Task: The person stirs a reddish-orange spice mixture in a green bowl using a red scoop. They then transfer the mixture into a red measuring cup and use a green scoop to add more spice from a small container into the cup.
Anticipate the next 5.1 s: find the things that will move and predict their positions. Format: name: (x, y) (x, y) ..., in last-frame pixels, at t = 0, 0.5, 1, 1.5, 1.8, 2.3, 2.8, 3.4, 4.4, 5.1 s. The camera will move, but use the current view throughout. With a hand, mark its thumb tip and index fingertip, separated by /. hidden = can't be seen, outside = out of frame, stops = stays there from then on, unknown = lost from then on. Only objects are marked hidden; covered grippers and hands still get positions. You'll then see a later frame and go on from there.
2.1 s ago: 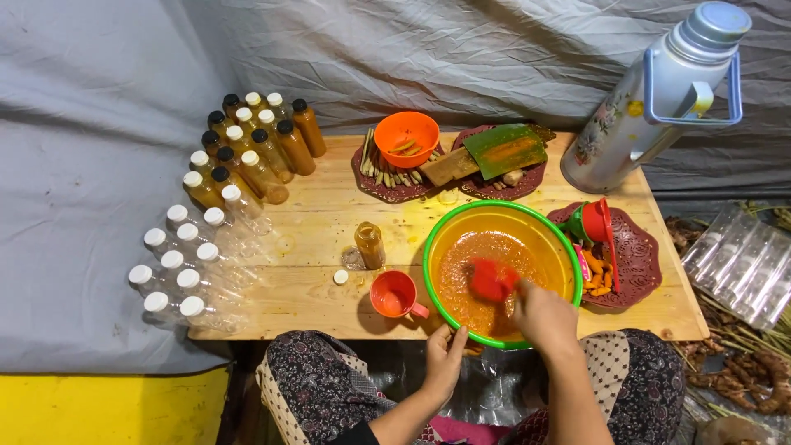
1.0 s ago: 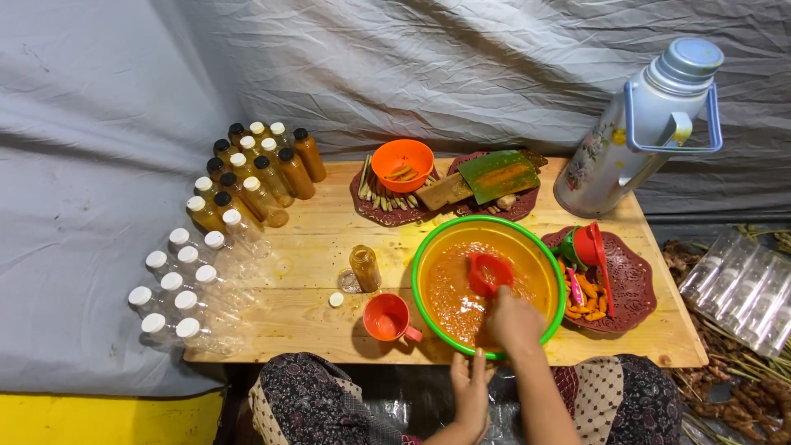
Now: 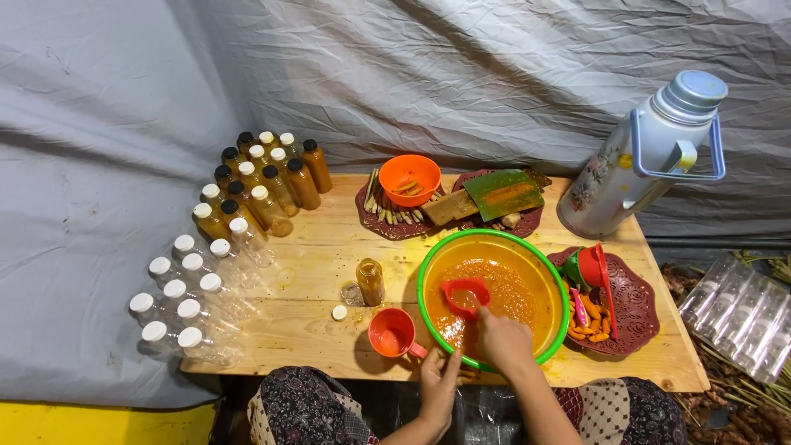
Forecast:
red plastic scoop: (466, 297) (495, 285) (495, 299) (456, 300) (496, 303) (471, 310) (494, 295) (495, 286) (477, 304) (461, 287)
left hand: (460, 355)/(461, 353) (470, 368)/(469, 361) (460, 362)/(459, 365) (452, 355)/(454, 356) (447, 352)/(449, 355) (478, 377)/(483, 374) (445, 354)/(447, 361) (466, 374)/(468, 374) (449, 358)/(453, 359) (467, 374)/(468, 366)
right hand: (481, 327)/(485, 314) (503, 307)/(511, 309) (519, 322)/(518, 311) (471, 322)/(478, 322) (520, 321)/(520, 316) (488, 339)/(492, 335) (498, 330)/(506, 318) (508, 306)/(517, 302) (492, 332)/(496, 325) (472, 308)/(477, 313)

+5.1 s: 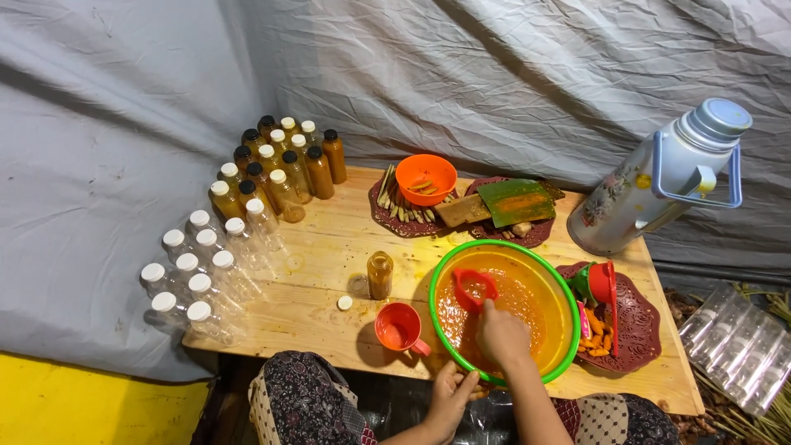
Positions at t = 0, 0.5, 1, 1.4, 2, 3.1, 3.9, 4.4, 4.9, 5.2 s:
red plastic scoop: (475, 289) (521, 301) (488, 329) (497, 314) (508, 340) (504, 306) (522, 321) (511, 317) (524, 326) (516, 332)
left hand: (476, 376)/(477, 368) (465, 366)/(467, 364) (465, 365)/(466, 365) (467, 368)/(468, 361) stops
right hand: (485, 311)/(489, 317) (538, 321)/(542, 320) (517, 347)/(514, 337) (521, 333)/(525, 327) (531, 350)/(537, 346) (543, 338)/(529, 325) (544, 367)/(544, 347) (530, 371)/(527, 353) (532, 400)/(534, 383) (527, 405)/(526, 387)

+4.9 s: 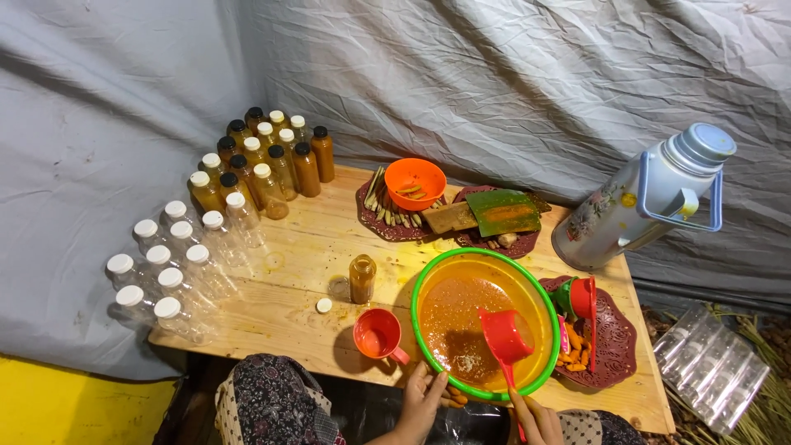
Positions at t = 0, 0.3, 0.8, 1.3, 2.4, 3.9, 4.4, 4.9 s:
red plastic scoop: (506, 336) (497, 341) (500, 347) (474, 357) (480, 329) (469, 326) (454, 295) (498, 315)
left hand: (445, 376)/(448, 364) (444, 373)/(448, 365) (447, 372)/(450, 364) (447, 375)/(450, 364) (448, 373)/(451, 366) (447, 372)/(449, 362) (451, 377)/(452, 364) (434, 362)/(433, 360)
right hand: (510, 411)/(512, 393) (505, 415)/(504, 397) (544, 399)/(551, 381) (513, 391)/(514, 384) (525, 341)/(519, 333) (488, 346)/(495, 348) (460, 327)/(468, 320) (518, 342)/(525, 335)

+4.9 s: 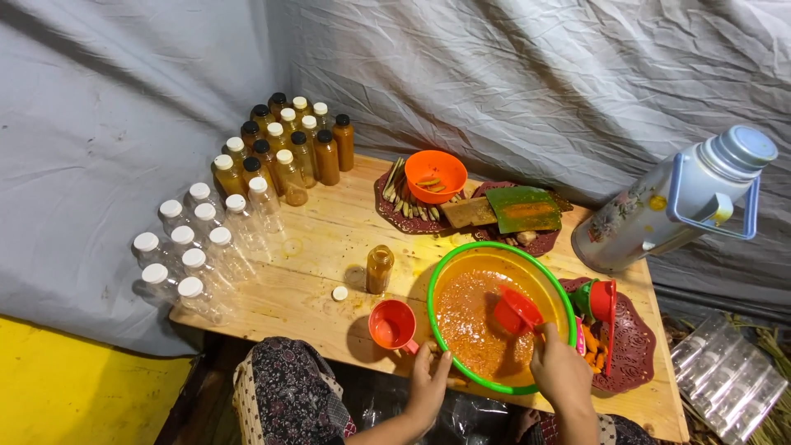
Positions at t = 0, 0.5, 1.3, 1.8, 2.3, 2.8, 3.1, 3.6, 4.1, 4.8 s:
red plastic scoop: (517, 311) (477, 307) (484, 313) (508, 300) (507, 314) (491, 291) (493, 332) (478, 287) (512, 293) (482, 332)
left hand: (450, 354)/(449, 352) (466, 377)/(466, 360) (465, 386)/(467, 376) (454, 360)/(451, 359) (470, 375)/(467, 365) (485, 379)/(485, 377) (462, 364)/(462, 362) (472, 365)/(467, 358) (452, 344)/(450, 339) (467, 373)/(455, 361)
right hand: (537, 340)/(543, 333) (482, 344)/(491, 337) (509, 342)/(510, 330) (529, 332)/(529, 316) (543, 335)/(537, 327) (510, 315)/(511, 308) (527, 342)/(523, 337) (498, 314)/(495, 303) (542, 317)/(541, 310) (516, 344)/(514, 338)

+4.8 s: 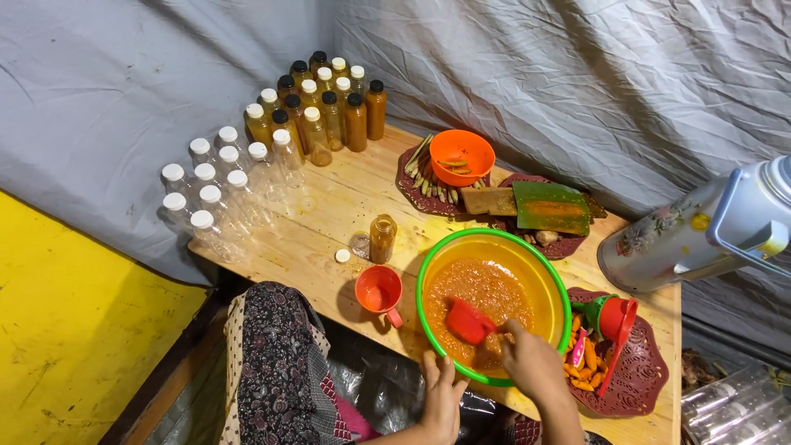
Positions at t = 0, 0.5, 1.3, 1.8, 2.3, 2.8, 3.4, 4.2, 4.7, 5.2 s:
red plastic scoop: (470, 321) (491, 295) (487, 280) (510, 294) (465, 305) (495, 282) (508, 296) (524, 295) (472, 314) (486, 280)
left hand: (446, 359)/(440, 345) (452, 366)/(446, 352) (447, 358)/(448, 348) (434, 340)/(423, 329) (435, 344)/(436, 336) (454, 365)/(453, 361) (443, 357)/(446, 348) (438, 336)/(437, 329) (437, 348)/(435, 335) (445, 357)/(444, 344)
right hand: (502, 340)/(502, 334) (504, 333)/(509, 325) (495, 316)/(501, 309) (537, 323)/(539, 319) (487, 331)/(484, 325) (512, 310)/(515, 306) (537, 325)/(538, 320) (553, 328)/(554, 321) (495, 336)/(497, 335) (498, 306)/(502, 302)

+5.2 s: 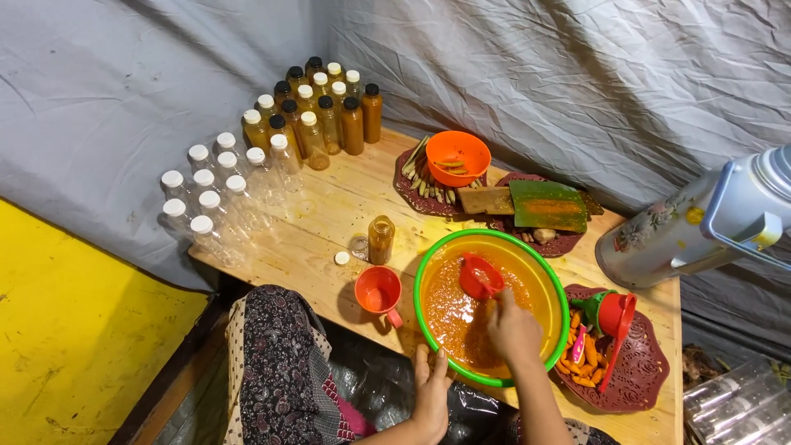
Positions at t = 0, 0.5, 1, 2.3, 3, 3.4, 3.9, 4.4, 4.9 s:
red plastic scoop: (481, 277) (488, 325) (469, 311) (502, 298) (492, 282) (468, 332) (498, 301) (505, 288) (466, 330)
left hand: (442, 354)/(441, 340) (434, 342)/(434, 337) (431, 339)/(432, 335) (437, 346)/(440, 340) (436, 347)/(441, 340) (436, 345)/(425, 330) (436, 338)/(435, 325) (441, 347)/(441, 338) (442, 346)/(442, 340)
right hand: (493, 303)/(497, 299) (534, 354)/(522, 335) (497, 330)/(506, 329) (524, 319)/(526, 319) (511, 303)/(516, 308) (503, 342)/(504, 343) (514, 330)/(523, 325) (530, 313)/(534, 316) (504, 338)/(498, 332)

